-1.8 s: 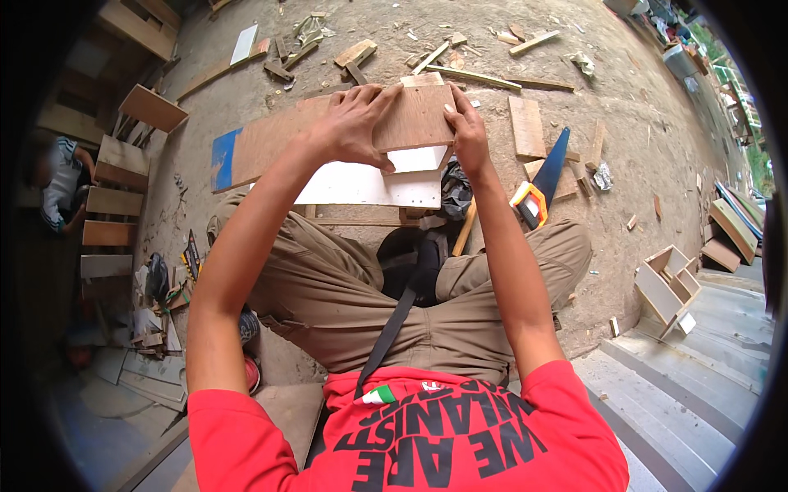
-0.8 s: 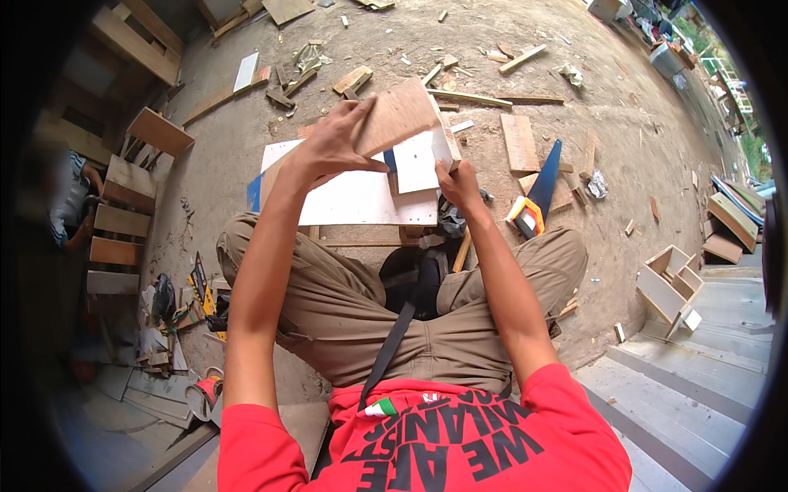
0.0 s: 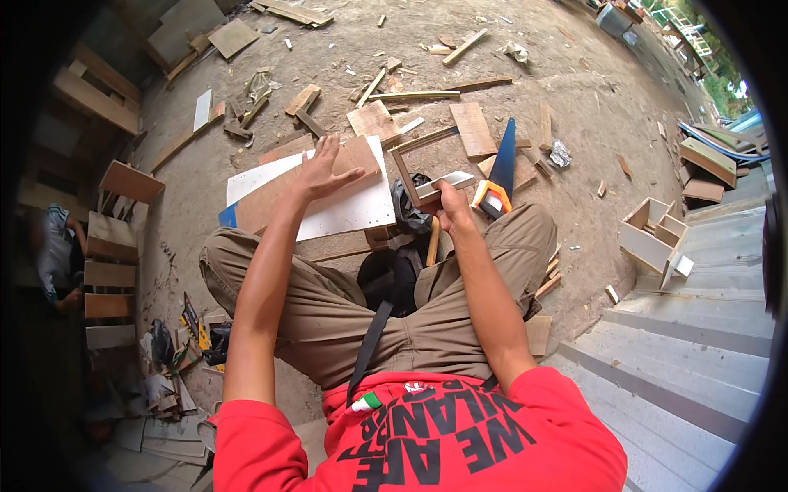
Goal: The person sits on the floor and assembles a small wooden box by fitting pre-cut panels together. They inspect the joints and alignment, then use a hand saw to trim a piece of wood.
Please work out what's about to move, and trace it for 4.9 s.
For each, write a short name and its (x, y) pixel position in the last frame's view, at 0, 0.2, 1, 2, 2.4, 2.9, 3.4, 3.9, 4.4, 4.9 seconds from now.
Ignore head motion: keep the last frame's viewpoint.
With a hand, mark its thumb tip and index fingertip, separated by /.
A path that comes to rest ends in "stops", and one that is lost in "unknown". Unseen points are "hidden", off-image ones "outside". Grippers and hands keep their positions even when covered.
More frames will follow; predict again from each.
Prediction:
long plywood board with blue end: (302, 184) (327, 181) stops
U-shaped three-panel wooden frame: (425, 166) (412, 159) (435, 105) (437, 36) hidden hidden hidden (764, 238) (727, 189) (709, 239)
left hand: (366, 178)/(333, 134) (390, 163)/(351, 137) (370, 66)/(388, 83) (369, 4)/(397, 56) unknown
right hand: (436, 179)/(429, 183) (420, 176)/(411, 178) (488, 92)/(491, 91) (511, 16)/(518, 74) unknown

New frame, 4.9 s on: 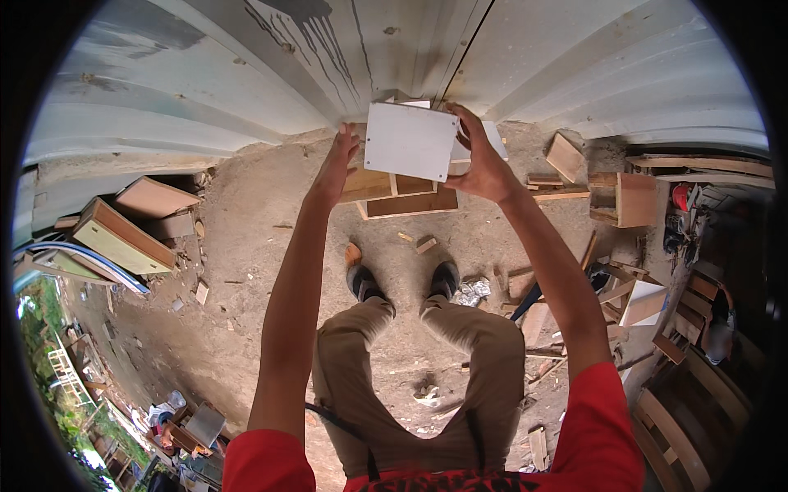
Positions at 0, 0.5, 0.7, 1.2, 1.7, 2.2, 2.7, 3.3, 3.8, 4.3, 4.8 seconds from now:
U-shaped three-panel wooden frame: (410, 143) (410, 143) (414, 128) (422, 123) (429, 201) (412, 272) (424, 210) (429, 176) (435, 188) (427, 158) (430, 151)
left hand: (345, 126)/(353, 129) (404, 145)/(393, 118) (368, 124)/(381, 105) (381, 104)/(409, 101) (385, 164)/(401, 161) (381, 235)/(398, 219) (388, 166)/(406, 158) (393, 129)/(410, 123) (391, 129)/(409, 124) (389, 131)/(402, 118) (405, 181)/(400, 128)
right hand: (438, 180)/(453, 106) (443, 185)/(441, 121) (469, 118)/(461, 88) (452, 94)/(444, 93) (465, 197)/(457, 166) (434, 290)/(445, 242) (454, 213)/(467, 177) (439, 220)/(446, 191) (451, 212)/(455, 178) (447, 167)/(451, 128) (442, 182)/(469, 125)

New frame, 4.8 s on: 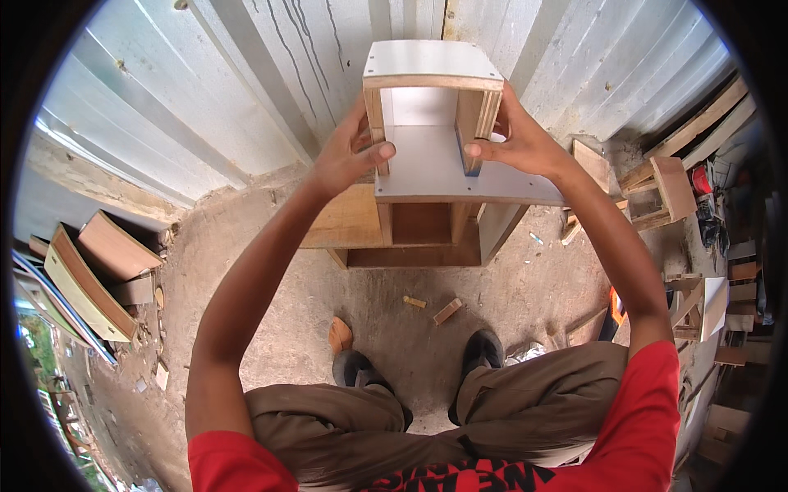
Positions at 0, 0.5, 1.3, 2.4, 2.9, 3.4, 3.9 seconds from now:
U-shaped three-panel wooden frame: (431, 105) (429, 101) (423, 97) (420, 73) (424, 62) (456, 56) (433, 149)
left hand: (397, 149)/(381, 93) (394, 156)/(396, 109) (396, 152)/(396, 125) (336, 54)/(356, 86) (377, 108)/(364, 81) (377, 106)/(374, 97) (371, 110)/(378, 104)
right hand: (461, 150)/(481, 65) (462, 151)/(479, 78) (474, 129)/(474, 83) (459, 145)/(483, 54) (478, 99)/(482, 77) (511, 75)/(498, 67) (471, 128)/(464, 120)

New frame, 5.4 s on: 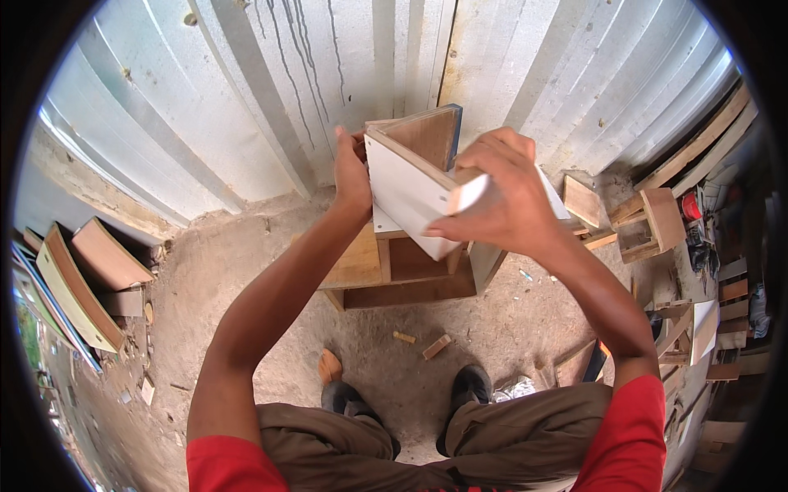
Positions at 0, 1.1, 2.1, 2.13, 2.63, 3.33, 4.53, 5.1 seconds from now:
U-shaped three-panel wooden frame: (421, 178) (432, 226) (431, 191) (430, 193) (429, 201) (451, 217) (426, 270) (430, 206)
left hand: (341, 130)/(380, 136) (355, 147)/(391, 155) (405, 237)/(392, 201) (404, 241)/(392, 205) (373, 257)/(384, 233) (350, 235)/(373, 204) (365, 267)/(376, 227) (381, 198)/(386, 169)
right hand: (438, 233)/(462, 179) (438, 298)/(497, 175) (441, 248)/(494, 150) (443, 255)/(495, 154) (457, 276)/(500, 154) (491, 303)/(507, 161) (475, 324)/(453, 260) (481, 266)/(457, 203)

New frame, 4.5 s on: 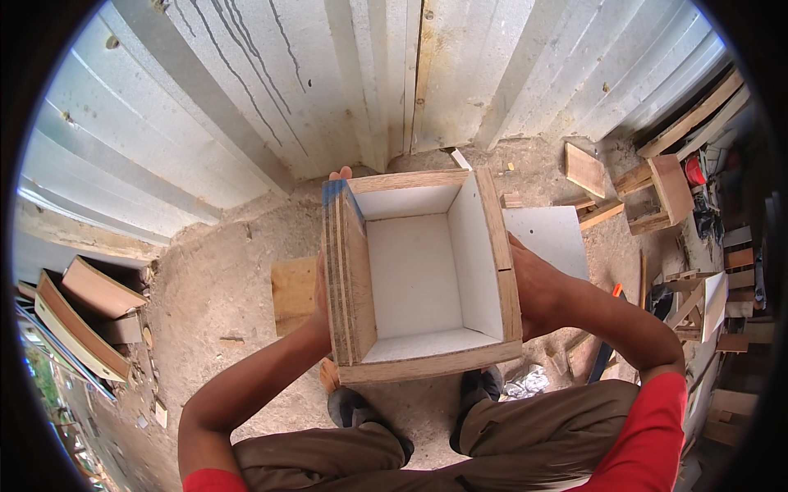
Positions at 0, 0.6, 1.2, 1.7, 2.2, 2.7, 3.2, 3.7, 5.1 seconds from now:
U-shaped three-panel wooden frame: (420, 283) (417, 206) (417, 139) (431, 167) (433, 82) (419, 113) (425, 120) (418, 126) (415, 115)
left hand: (349, 285)/(357, 232) (356, 201)/(361, 162) (397, 212)/(366, 144) (385, 229)/(369, 173) (379, 230)/(356, 170) (389, 247)/(354, 177) (392, 197)/(362, 124) (378, 213)/(371, 151) (377, 166)/(354, 137)
right hand: (481, 341)/(450, 272) (486, 284)/(451, 200) (479, 169)/(457, 106) (465, 251)/(500, 96) (491, 119)/(506, 10) (467, 109)/(479, 50) (457, 215)/(460, 96) (460, 227)/(461, 99) (457, 199)/(450, 113)

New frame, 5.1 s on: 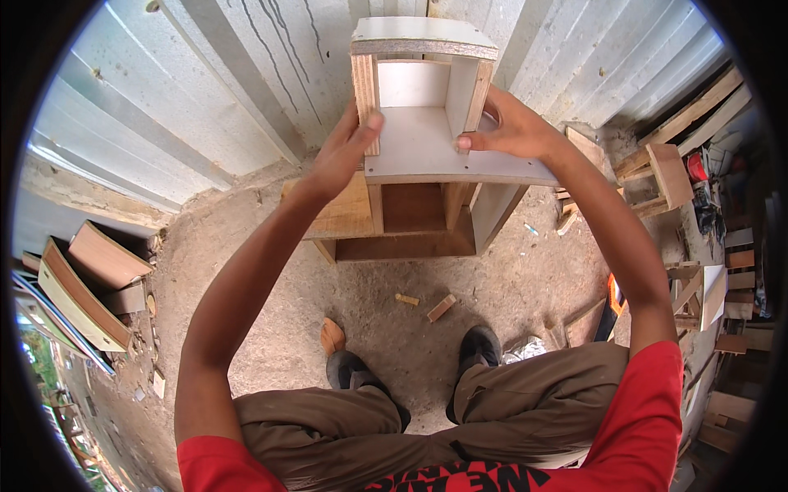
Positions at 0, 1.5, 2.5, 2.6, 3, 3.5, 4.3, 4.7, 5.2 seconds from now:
U-shaped three-panel wooden frame: (421, 79) (394, 53) (392, 52) (393, 52) (395, 56) (395, 55) (394, 39) (395, 41) (401, 43)
left hand: (387, 118)/(367, 100) (369, 78)/(361, 75) (375, 86)/(355, 82) (378, 88)/(357, 83) (400, 129)/(369, 78) (335, 66)/(339, 67) (374, 68)/(359, 60) (357, 64)/(354, 60) (346, 53)/(355, 61)
right hand: (456, 147)/(451, 79) (433, 89)/(425, 47) (428, 105)/(426, 47) (428, 106)/(426, 46) (441, 116)/(449, 37) (423, 82)/(442, 27) (433, 52)/(445, 19) (437, 65)/(447, 25) (464, 45)/(452, 35)

